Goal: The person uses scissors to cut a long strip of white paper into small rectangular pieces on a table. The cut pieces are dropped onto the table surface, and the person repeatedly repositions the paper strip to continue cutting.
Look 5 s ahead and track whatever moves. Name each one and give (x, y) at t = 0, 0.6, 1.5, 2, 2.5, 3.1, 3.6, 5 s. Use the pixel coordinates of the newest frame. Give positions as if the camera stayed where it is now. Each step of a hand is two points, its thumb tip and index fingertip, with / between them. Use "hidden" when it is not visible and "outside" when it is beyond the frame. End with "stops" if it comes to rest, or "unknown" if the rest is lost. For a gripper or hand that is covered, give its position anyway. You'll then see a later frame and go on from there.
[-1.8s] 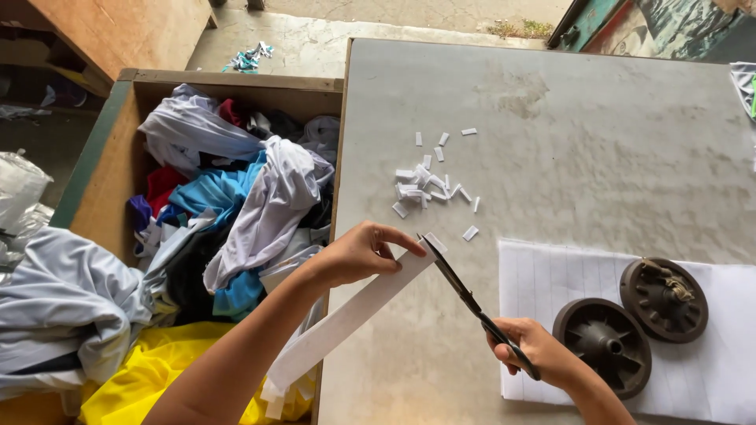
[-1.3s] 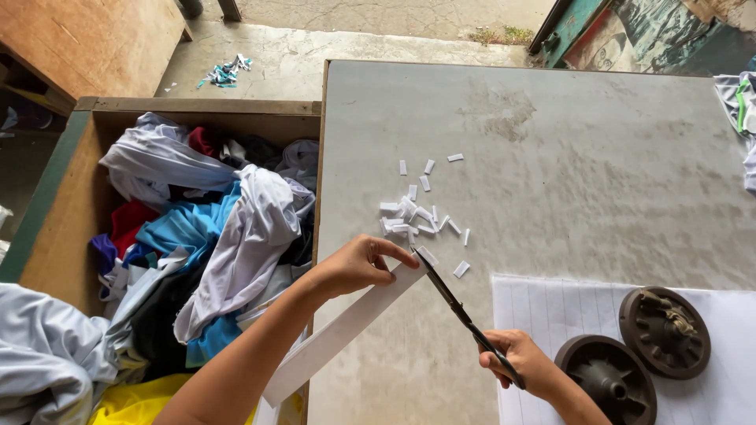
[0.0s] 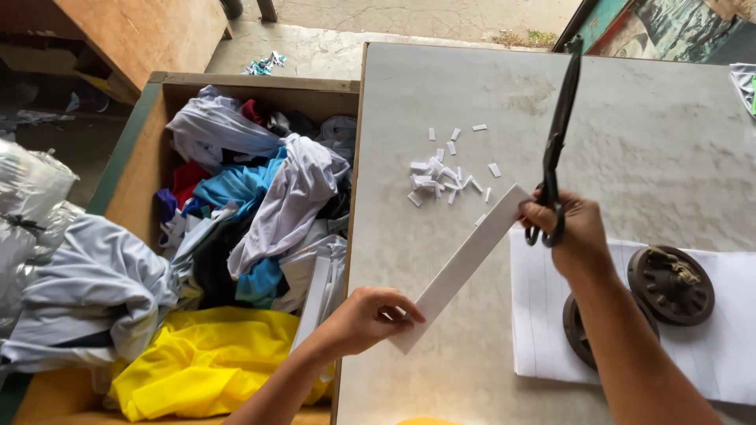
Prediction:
black scissors: (555, 148) (485, 340) (446, 325) (467, 357) (497, 376) outside outside outside
long white paper strip: (461, 269) (427, 215) (406, 205) (309, 306) (326, 353) stops
left hand: (410, 326)/(422, 319) (375, 301)/(398, 280) (359, 291)/(388, 269) (306, 372)/(317, 345) (385, 228)/(397, 221) (488, 342)/(483, 330) (522, 374)/(507, 369) (521, 374)/(525, 368)
right hand: (522, 208)/(526, 203) (504, 391)/(513, 389) (471, 370)/(488, 365) (484, 395)/(507, 393) (504, 422)/outside outside outside outside

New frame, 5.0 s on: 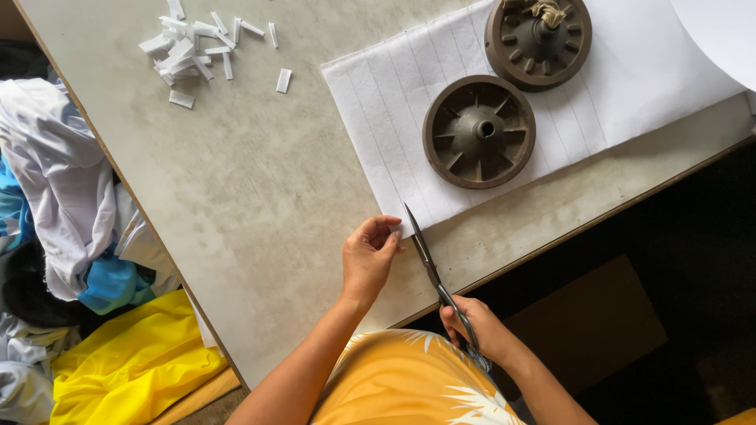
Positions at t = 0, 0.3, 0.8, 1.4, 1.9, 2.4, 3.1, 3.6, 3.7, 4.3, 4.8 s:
black scissors: (441, 288) (440, 287) (438, 283) (438, 279) (437, 277) (433, 270) (427, 254) (420, 239) (419, 234) (416, 225) (409, 211)
left hand: (398, 234)/(401, 225) (397, 234)/(398, 221) (399, 232)/(398, 218) (400, 232)/(398, 218) (388, 217)/(387, 201) (386, 217)/(386, 201) (376, 181)/(371, 163) (372, 181)/(371, 164) (373, 181)/(371, 164) (365, 154)/(362, 137) (362, 151)/(360, 132)
right hand: (441, 303)/(450, 326) (441, 308)/(453, 329) (439, 309)/(455, 328) (432, 299)/(450, 320) (430, 297)/(450, 318) (424, 288)/(449, 310) (419, 272)/(442, 295) (411, 254)/(436, 279) (410, 251)/(434, 275) (406, 242)/(431, 267) (398, 228)/(422, 256)

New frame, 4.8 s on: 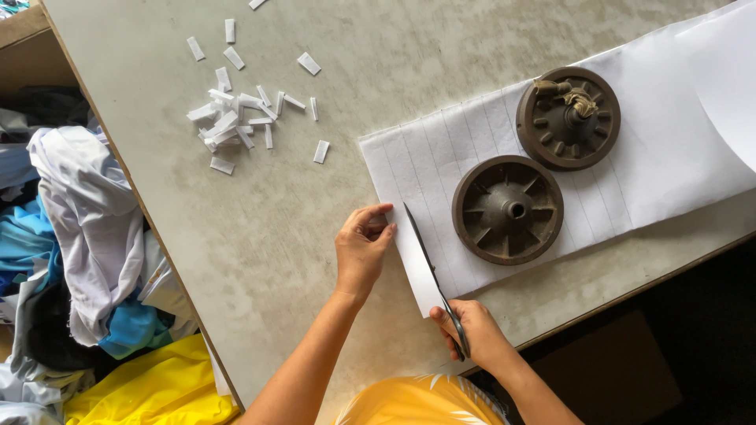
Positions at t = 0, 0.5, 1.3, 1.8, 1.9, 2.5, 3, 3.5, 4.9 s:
black scissors: (437, 287) (435, 281) (429, 264) (426, 254) (423, 249) (421, 238) (415, 218) (411, 213) (334, 280)
long white paper strip: (400, 228) (399, 227) (400, 229) (401, 229) (401, 229) (401, 229) (403, 231) (401, 231) (143, 375)
left hand: (393, 226)/(393, 208) (394, 226)/(393, 208) (393, 212)/(388, 193) (382, 197)/(382, 178) (382, 197)/(382, 178) (375, 172)/(373, 151) (376, 172)/(373, 150) (375, 172)/(373, 150) (162, 302)/(197, 270)
right hand: (426, 306)/(448, 333) (426, 302)/(447, 327) (419, 283)/(445, 306) (414, 272)/(447, 296) (413, 269)/(448, 290) (413, 259)/(434, 288) (406, 237)/(427, 266) (401, 232)/(424, 257) (359, 342)/(393, 315)

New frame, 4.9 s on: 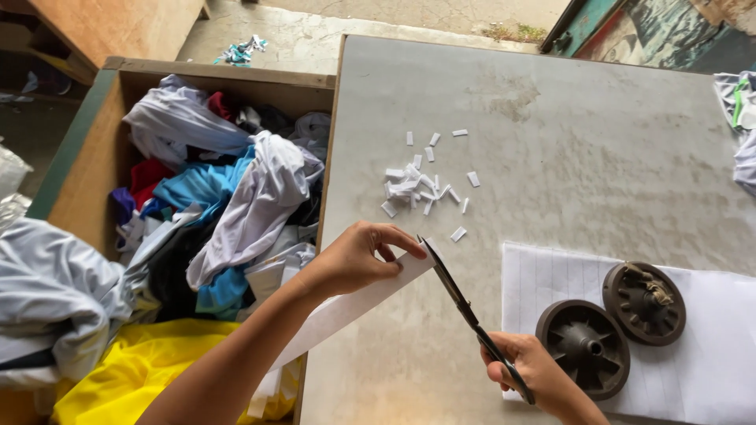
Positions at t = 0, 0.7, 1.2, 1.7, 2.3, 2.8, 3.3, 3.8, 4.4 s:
black scissors: (471, 319) (457, 263) (461, 216) (552, 190) (477, 383) (423, 385) (425, 370) (471, 385) outside
long white paper strip: (348, 307) (367, 232) (373, 291) (432, 334) (376, 284) (378, 285) (374, 280) (265, 318) hidden
left hand: (391, 266)/(426, 258) (397, 213)/(424, 211) (418, 258)/(424, 245) (354, 389)/(376, 391) (323, 343)/(361, 330) (327, 347)/(368, 332) (322, 348)/(362, 330) (263, 372)/(279, 339) (357, 227)/(372, 220)
right hand: (490, 367)/(498, 371) (456, 287)/(479, 301) (437, 255)/(444, 253) (517, 254)/(524, 251) outside outside outside outside outside

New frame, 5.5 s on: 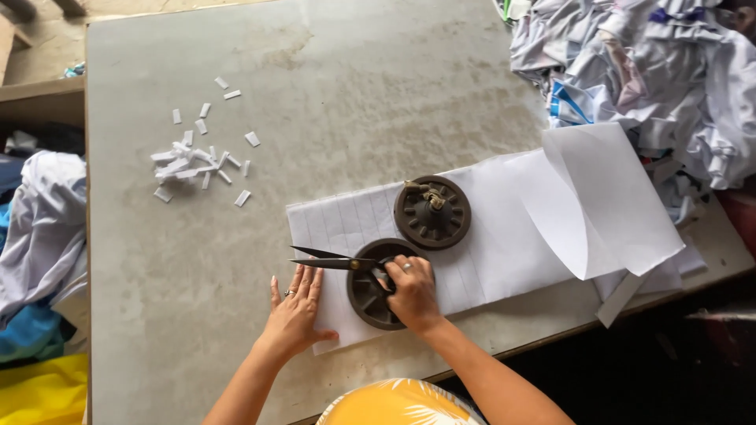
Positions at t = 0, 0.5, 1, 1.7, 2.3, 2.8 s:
black scissors: (352, 263) (414, 196) (425, 191) (433, 257) outside (349, 408)
dark finned metal wheel weight: (387, 283) (413, 292) (413, 292) (426, 276) (415, 279) (415, 279)
metal wheel weight with twine: (432, 213) (428, 207) (440, 199) stops
left hand: (336, 334)/(318, 267) (335, 336)/(317, 265) (337, 341)/(320, 268) (332, 339)/(318, 281) (273, 327)/(309, 297) (312, 342)/(308, 294)
right hand: (382, 276)/(387, 269) (417, 225)/(438, 209) (427, 221)/(445, 210) (432, 290)/(454, 279) outside outside

